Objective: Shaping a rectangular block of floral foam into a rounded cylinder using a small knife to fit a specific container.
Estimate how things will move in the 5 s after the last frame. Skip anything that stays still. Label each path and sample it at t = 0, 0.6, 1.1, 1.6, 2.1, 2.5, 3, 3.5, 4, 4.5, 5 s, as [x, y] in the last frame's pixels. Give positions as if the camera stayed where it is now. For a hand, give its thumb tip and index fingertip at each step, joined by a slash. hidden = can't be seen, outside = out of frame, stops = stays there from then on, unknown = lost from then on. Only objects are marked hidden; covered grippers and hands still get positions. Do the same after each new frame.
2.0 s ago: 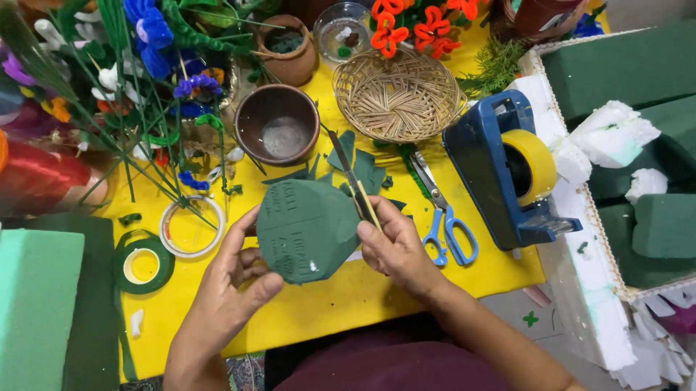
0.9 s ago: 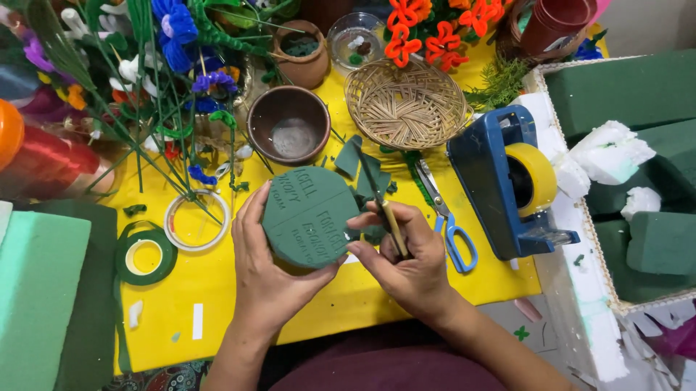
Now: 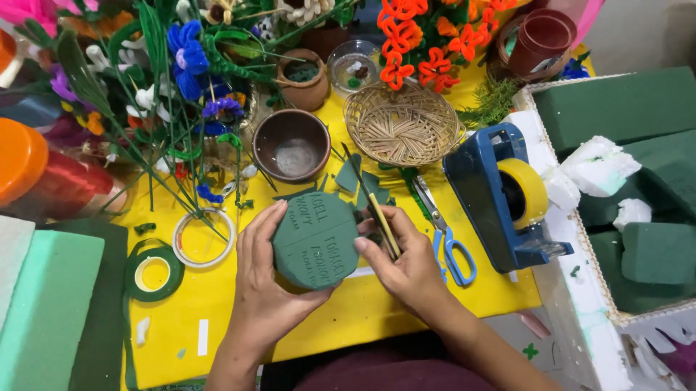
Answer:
rounded green floral foam block: [315, 240] [333, 284] [307, 270] [284, 270] [294, 277] [296, 277] [300, 279] [300, 279] [294, 277] [300, 279] [302, 280]
small yellow-handled knife: [370, 198] [362, 208] [370, 203] [365, 272] [367, 278] [366, 275] [361, 271] [353, 260] [371, 263] [361, 277] [359, 262]
left hand: [336, 278]/[282, 206] [338, 342]/[321, 236] [303, 289]/[270, 221] [284, 297]/[253, 228] [289, 301]/[271, 234] [292, 299]/[276, 238] [297, 302]/[279, 240] [295, 301]/[280, 240] [290, 302]/[274, 220] [300, 304]/[292, 235] [299, 305]/[294, 236]
right hand: [359, 241]/[364, 216] [372, 251]/[352, 230] [375, 249]/[359, 225] [379, 294]/[371, 270] [383, 295]/[376, 273] [382, 291]/[372, 273] [375, 289]/[370, 270] [367, 275]/[364, 263] [388, 274]/[372, 268] [378, 286]/[370, 280] [372, 273]/[366, 269]

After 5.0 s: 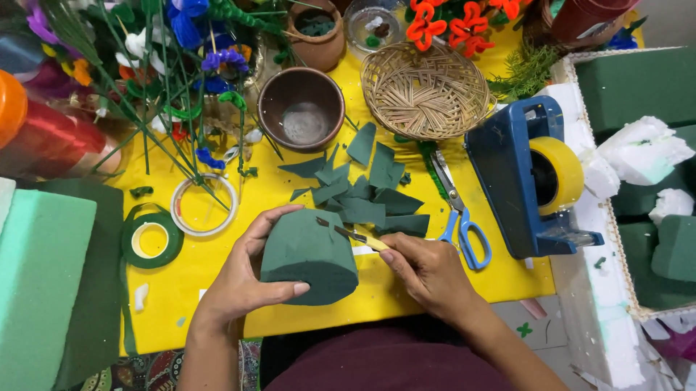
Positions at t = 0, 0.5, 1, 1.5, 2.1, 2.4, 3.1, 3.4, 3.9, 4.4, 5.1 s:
rounded green floral foam block: [309, 257] [310, 254] [313, 257] [317, 255] [323, 263] [320, 259] [319, 260] [320, 259] [320, 260] [317, 260] [308, 251]
small yellow-handled knife: [370, 241] [366, 231] [386, 245] [381, 270] [381, 252] [383, 271] [381, 236] [382, 262] [382, 230] [375, 247] [388, 233]
left hand: [305, 284]/[301, 209] [302, 279]/[300, 208] [321, 285]/[294, 196] [325, 287]/[300, 196] [334, 303]/[309, 198] [327, 296]/[300, 198] [328, 297]/[301, 198] [327, 296]/[302, 196] [324, 296]/[298, 197] [320, 291]/[296, 197] [302, 268]/[279, 195]
right hand: [383, 254]/[377, 248] [382, 244]/[375, 243] [403, 256]/[389, 245] [399, 275]/[393, 268] [398, 257]/[393, 256] [401, 275]/[397, 271] [398, 245]/[392, 245] [399, 267]/[397, 267] [399, 240]/[393, 246] [394, 253]/[388, 252] [405, 245]/[399, 250]

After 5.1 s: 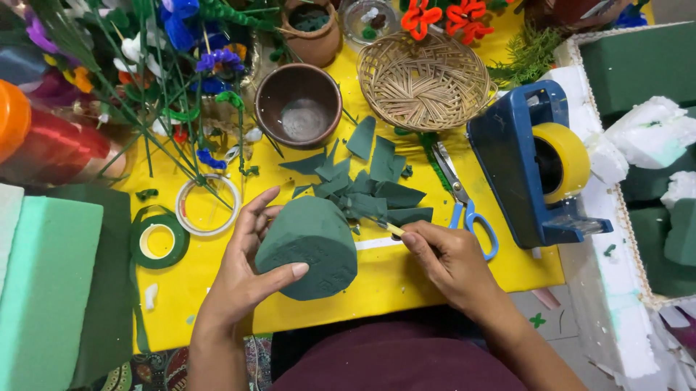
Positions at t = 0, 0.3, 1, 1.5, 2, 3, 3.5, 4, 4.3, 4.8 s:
rounded green floral foam block: [308, 248] [316, 249] [324, 246] [319, 248] [322, 251] [321, 256] [321, 253] [323, 256] [331, 254] [334, 253]
small yellow-handled knife: [388, 227] [386, 250] [384, 239] [387, 239] [379, 227] [381, 252] [378, 242] [393, 231] [389, 256] [389, 250]
left hand: [302, 264]/[278, 193] [316, 265]/[286, 190] [330, 263]/[298, 180] [319, 265]/[291, 181] [323, 271]/[297, 183] [328, 267]/[318, 205] [327, 260]/[318, 203] [322, 262]/[313, 208] [344, 268]/[315, 195] [347, 270]/[317, 190]
right hand: [406, 238]/[401, 244] [403, 257]/[396, 252] [403, 243]/[399, 244] [405, 245]/[399, 249] [396, 234]/[397, 245] [399, 255]/[396, 253] [395, 246]/[389, 246] [412, 238]/[407, 245] [409, 260]/[407, 257] [407, 254]/[410, 253]

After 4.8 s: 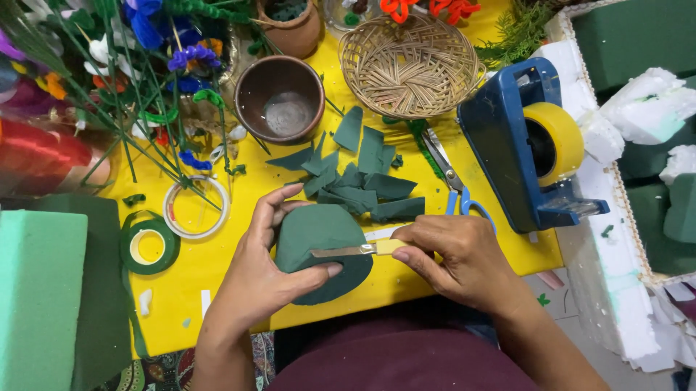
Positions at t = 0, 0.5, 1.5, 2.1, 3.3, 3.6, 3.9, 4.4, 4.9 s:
rounded green floral foam block: [323, 252] [327, 255] [333, 252] [333, 254] [302, 241] [306, 237] [308, 240] [308, 234] [308, 228]
small yellow-handled knife: [378, 247] [383, 222] [382, 257] [383, 230] [386, 217] [375, 238] [389, 214] [380, 220] [385, 218]
left hand: [336, 269]/[303, 189] [344, 276]/[311, 191] [353, 275]/[333, 202] [352, 282]/[325, 192] [291, 236]/[274, 180] [296, 224]/[280, 180] [296, 224]/[286, 185] [291, 215]/[289, 186] [285, 219]/[297, 200]
right hand: [396, 250]/[400, 248] [403, 227]/[399, 225] [401, 258]/[405, 252] [402, 237]/[402, 233] [404, 227]/[397, 235] [396, 246]/[387, 243] [408, 226]/[404, 234] [398, 232]/[391, 232] [405, 237]/[390, 239]

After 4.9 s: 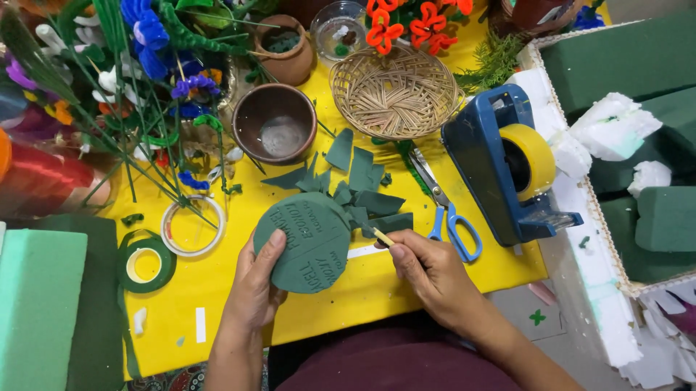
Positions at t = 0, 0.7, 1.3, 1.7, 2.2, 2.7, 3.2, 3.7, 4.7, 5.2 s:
rounded green floral foam block: [302, 243] [301, 245] [302, 252] [304, 254] [295, 250] [294, 253] [280, 244] [289, 244] [276, 236] [293, 238]
small yellow-handled knife: [375, 231] [367, 238] [370, 227] [366, 238] [367, 240] [360, 234] [367, 228] [357, 245] [364, 230] [367, 245]
left hand: [280, 234]/[292, 217] [282, 242]/[290, 221] [282, 249]/[288, 223] [285, 253]/[289, 215] [268, 254]/[281, 227] [270, 258]/[278, 227] [247, 255]/[259, 225] [261, 255]/[272, 227] [241, 248]/[257, 216] [268, 260]/[272, 224]
right hand: [394, 249]/[381, 251] [383, 252]/[371, 250] [386, 241]/[375, 247] [384, 253]/[374, 248] [384, 254]/[371, 248] [377, 249]/[373, 253] [384, 242]/[369, 252] [375, 261]/[366, 247] [381, 245]/[358, 250] [386, 260]/[374, 248]

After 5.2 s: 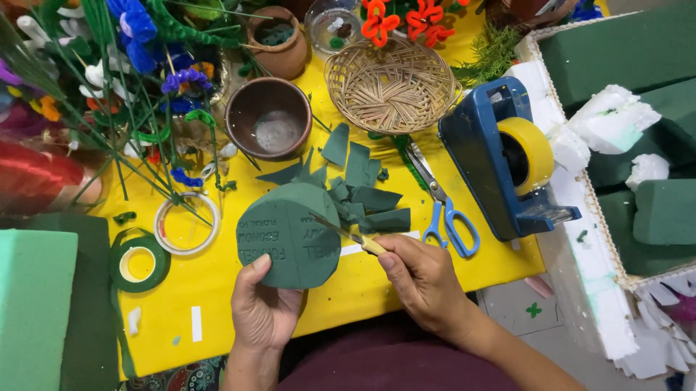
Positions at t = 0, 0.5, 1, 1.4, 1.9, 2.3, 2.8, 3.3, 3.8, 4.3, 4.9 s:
rounded green floral foam block: [289, 236] [289, 237] [292, 238] [282, 234] [282, 237] [282, 240] [274, 243] [284, 255] [281, 253] [270, 239] [277, 244]
small yellow-handled knife: [364, 242] [360, 235] [357, 223] [363, 224] [359, 236] [353, 230] [356, 246] [355, 228] [357, 242] [361, 235] [357, 243]
left hand: [264, 258]/[268, 222] [266, 259]/[267, 222] [271, 261]/[272, 228] [270, 264]/[265, 220] [269, 267]/[264, 225] [271, 274]/[263, 229] [261, 279]/[254, 231] [268, 295]/[269, 246] [265, 291]/[265, 242] [261, 273]/[255, 228] [271, 276]/[263, 232]
right hand: [384, 258]/[372, 246] [379, 250]/[367, 242] [372, 239]/[363, 241] [380, 240]/[360, 243] [376, 251]/[362, 243] [370, 244]/[361, 251] [374, 258]/[361, 251] [371, 242]/[362, 245] [374, 257]/[366, 249] [379, 251]/[361, 242] [374, 258]/[362, 247]

